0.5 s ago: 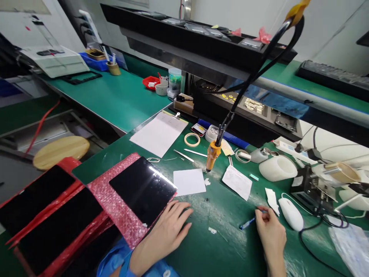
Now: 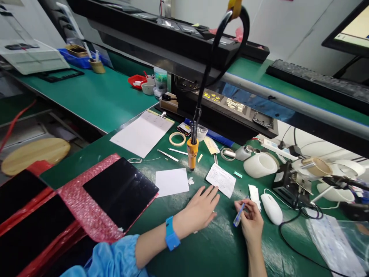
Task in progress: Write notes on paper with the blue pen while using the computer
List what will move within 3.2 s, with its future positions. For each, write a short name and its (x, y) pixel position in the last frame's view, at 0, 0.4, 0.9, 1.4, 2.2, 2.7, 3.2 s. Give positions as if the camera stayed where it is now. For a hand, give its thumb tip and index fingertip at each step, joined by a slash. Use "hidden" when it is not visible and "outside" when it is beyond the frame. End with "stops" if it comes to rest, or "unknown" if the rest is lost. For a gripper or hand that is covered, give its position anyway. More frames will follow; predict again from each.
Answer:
blue pen: (240, 212) (229, 205) (225, 199) (222, 208) (222, 208) (228, 205) (236, 208)
left hand: (216, 211)/(218, 196) (201, 221)/(208, 206) (160, 238)/(168, 230) unknown
right hand: (236, 202)/(240, 203) (231, 202)/(230, 198) (239, 201)/(236, 196) (230, 202)/(228, 202) (229, 203)/(226, 204) (231, 200)/(228, 199) (231, 199)/(231, 198)

